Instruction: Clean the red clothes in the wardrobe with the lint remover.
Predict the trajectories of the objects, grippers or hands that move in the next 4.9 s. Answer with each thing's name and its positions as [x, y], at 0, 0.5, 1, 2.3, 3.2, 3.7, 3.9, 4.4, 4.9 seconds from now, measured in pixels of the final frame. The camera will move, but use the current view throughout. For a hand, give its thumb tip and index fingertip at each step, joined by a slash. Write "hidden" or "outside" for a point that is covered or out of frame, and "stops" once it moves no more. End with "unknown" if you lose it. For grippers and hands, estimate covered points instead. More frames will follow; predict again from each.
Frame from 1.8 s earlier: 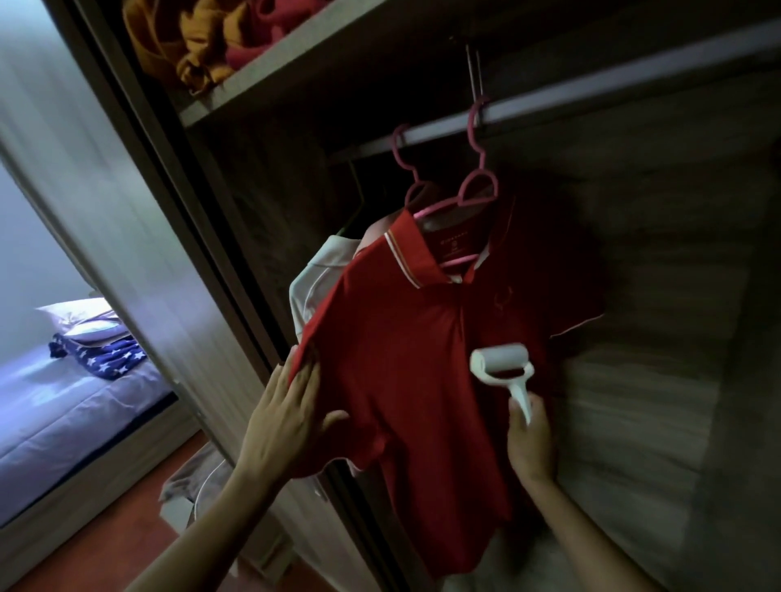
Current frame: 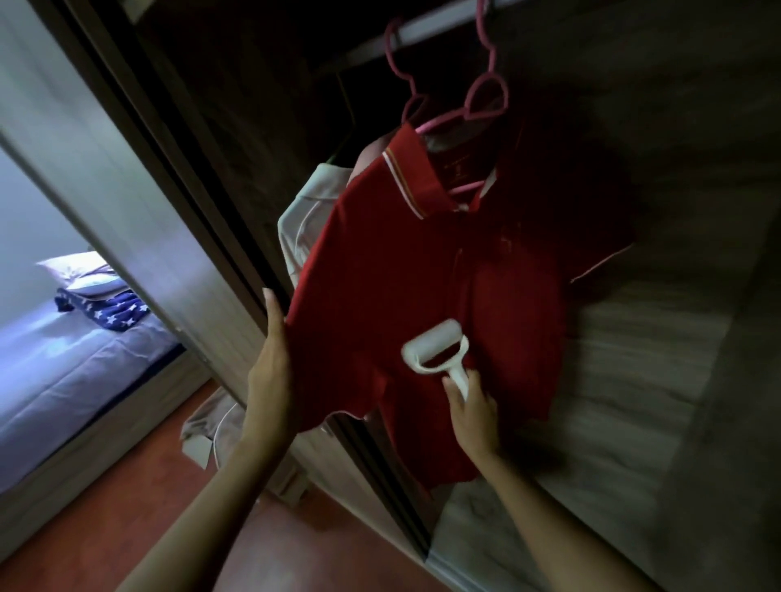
white lint roller: [439, 354] [424, 326] [442, 376] [493, 408] [547, 407] [580, 362] [584, 383] outside hidden
red polo shirt with white trim: hidden [430, 292] [424, 288] [446, 290] [451, 299] [481, 297] [503, 292] [518, 201] [518, 201]
right hand: [449, 380]/[454, 384] [427, 356]/[437, 360] [448, 405]/[457, 410] [503, 432]/[514, 435] [556, 430]/[564, 435] [581, 393]/[585, 409] [587, 419]/[590, 439] outside unknown

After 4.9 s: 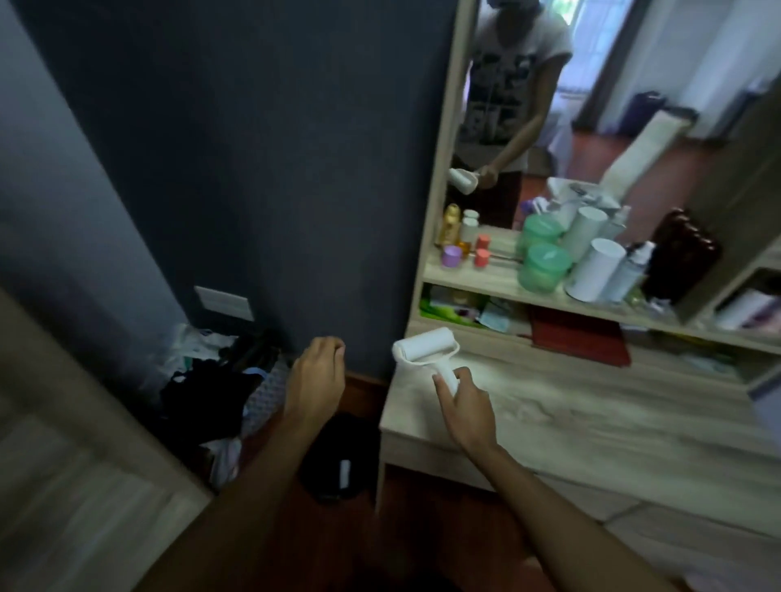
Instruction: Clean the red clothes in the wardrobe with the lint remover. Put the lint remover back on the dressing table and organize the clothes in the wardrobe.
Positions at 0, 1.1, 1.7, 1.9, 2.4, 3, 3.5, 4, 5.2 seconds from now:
white lint roller: [431, 354] [497, 376] hidden hidden hidden hidden hidden hidden hidden
left hand: [338, 347]/[339, 351] [423, 370]/[419, 368] outside outside unknown
right hand: [437, 375]/[449, 384] [488, 379]/[502, 360] outside outside unknown

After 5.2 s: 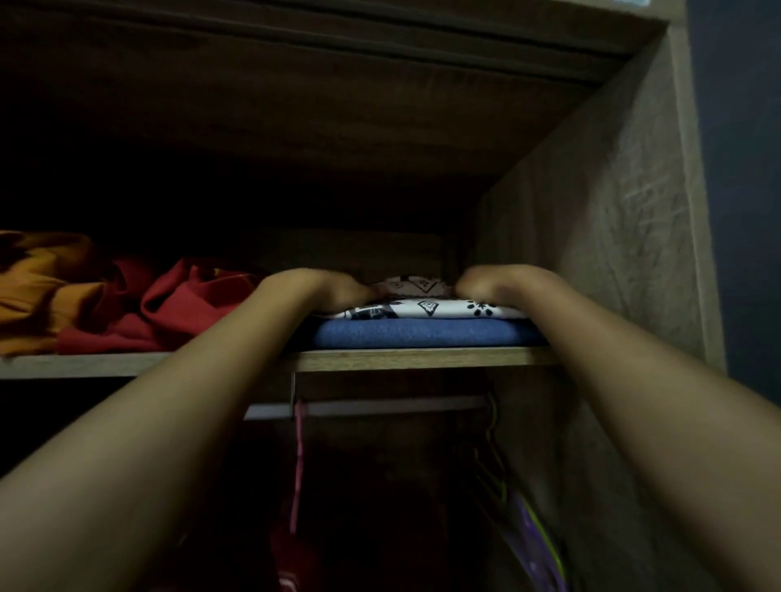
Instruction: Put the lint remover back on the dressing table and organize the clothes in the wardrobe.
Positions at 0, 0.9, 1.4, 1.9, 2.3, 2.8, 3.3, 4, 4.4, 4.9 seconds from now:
red polo shirt with yellow and blue trim: [165, 308] [165, 308] [121, 295] [76, 293] outside outside outside outside outside outside
left hand: [391, 294]/[376, 311] [246, 246]/[251, 205] [75, 337]/[77, 271] [57, 330]/[64, 283] [10, 288]/[28, 259] [7, 385]/[8, 337] [81, 569]/[152, 570] outside outside outside
right hand: [453, 289]/[458, 307] [337, 258]/[350, 220] [138, 333]/[161, 260] [99, 319]/[131, 256] [86, 303]/[124, 257] outside/[10, 433] outside/[219, 566] outside outside outside

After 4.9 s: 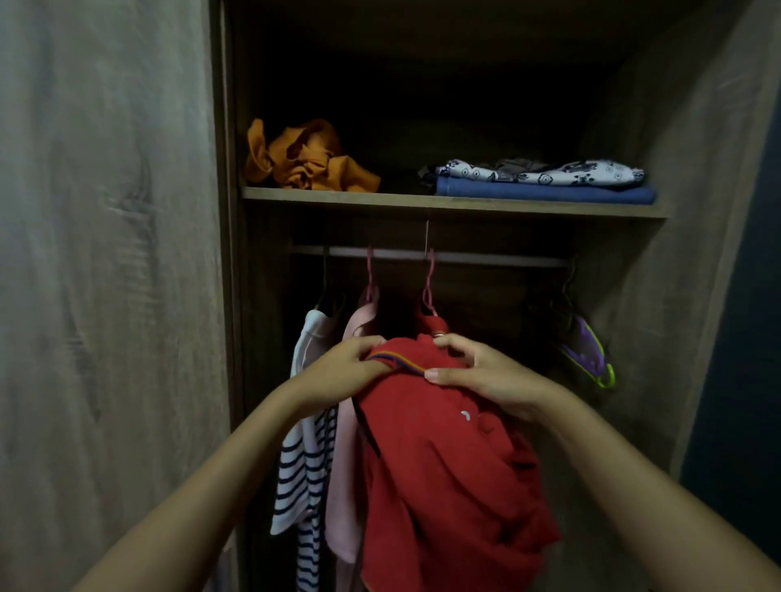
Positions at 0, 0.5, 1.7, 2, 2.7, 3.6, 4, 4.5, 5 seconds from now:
red polo shirt with yellow and blue trim: [445, 470] [377, 463] [406, 449] [423, 440] [418, 440] [396, 388] [390, 391] [366, 452] [368, 466]
purple plastic hanger: [586, 348] [586, 348] [586, 348] [586, 348] [586, 348] [523, 315] [500, 296] [479, 285] [413, 304]
left hand: [398, 363]/[402, 367] [416, 357]/[405, 372] [456, 284]/[454, 314] [394, 325]/[385, 313] [384, 297]/[387, 301] [399, 302]/[395, 297] [401, 299]/[404, 300] [382, 308]/[384, 300] [375, 284]/[385, 279]
right hand: [423, 378]/[419, 355] [472, 312]/[458, 322] [414, 369]/[410, 368] [429, 327]/[443, 334] [501, 357]/[482, 359] [524, 286]/[521, 301] [515, 266]/[511, 281] [504, 250]/[504, 270] [456, 314]/[447, 331]

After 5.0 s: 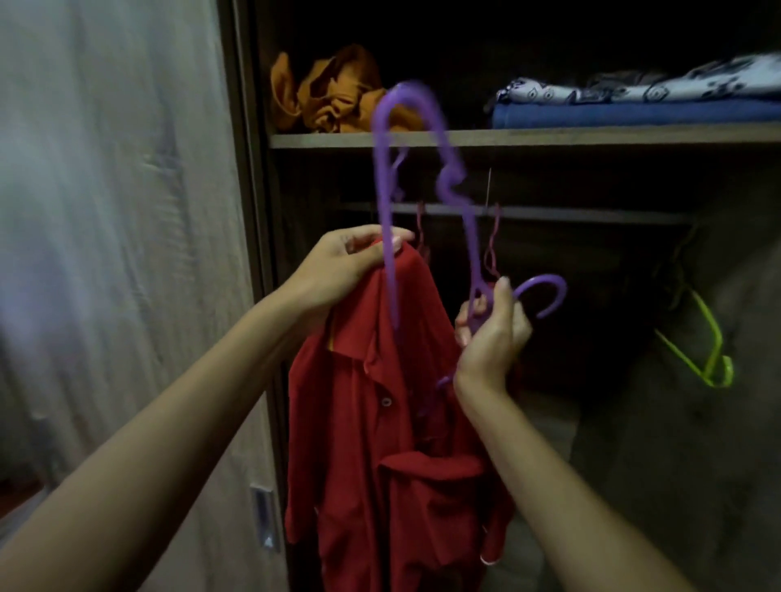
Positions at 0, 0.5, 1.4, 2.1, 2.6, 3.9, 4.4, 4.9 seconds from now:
red polo shirt with white trim: [494, 500] [494, 500] [494, 500] [494, 500] [494, 500] [490, 404] [459, 392] [456, 413]
red polo shirt with yellow and blue trim: [384, 446] [402, 473] [453, 478] [479, 489] [501, 486] [577, 412] [531, 398] [533, 427]
purple plastic hanger: [445, 269] [465, 355] [512, 320] [514, 312] [556, 321] [593, 226] [551, 223] [550, 220]
left hand: [398, 243]/[411, 238] [311, 253]/[328, 251] [401, 323]/[394, 334] [407, 305]/[396, 327] [488, 347]/[458, 373] [479, 341]/[472, 282] [469, 314]/[466, 280] [490, 323]/[482, 295]
right hand: [502, 282]/[487, 303] [491, 319]/[496, 356] [506, 273]/[521, 310] [516, 263]/[531, 302] [583, 290]/[607, 315] [591, 322]/[596, 275] [550, 305]/[551, 264] [563, 361]/[584, 302]

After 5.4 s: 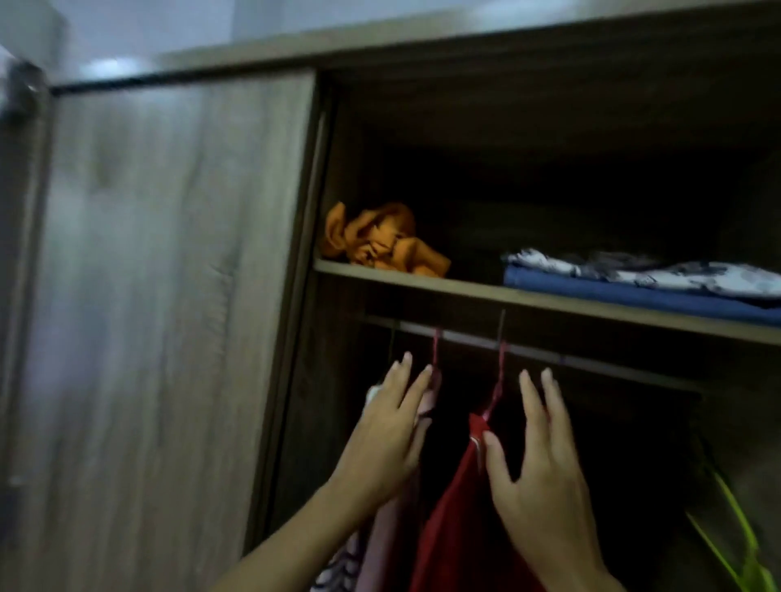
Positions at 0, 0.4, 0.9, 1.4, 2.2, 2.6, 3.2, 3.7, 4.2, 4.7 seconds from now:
orange shirt: [382, 242] [382, 242] [380, 232] [319, 386] [374, 591] outside outside [411, 559] [410, 522] [384, 583]
left hand: [429, 414]/[427, 359] [389, 217]/[381, 162] [389, 255]/[376, 233] [341, 338]/[325, 351] [341, 416]/[349, 440] [390, 509]/[402, 428] [438, 459]/[428, 456] [386, 416]/[413, 416] [370, 385]/[386, 386] [385, 380]/[407, 386]
right hand: [480, 435]/[522, 365] [402, 228]/[434, 177] [385, 267]/[393, 269] [340, 356]/[369, 393] [510, 477]/[491, 475] [502, 467]/[486, 466] [432, 466]/[436, 443] [559, 406]/[544, 422] [599, 423]/[583, 447] [470, 464]/[491, 434]

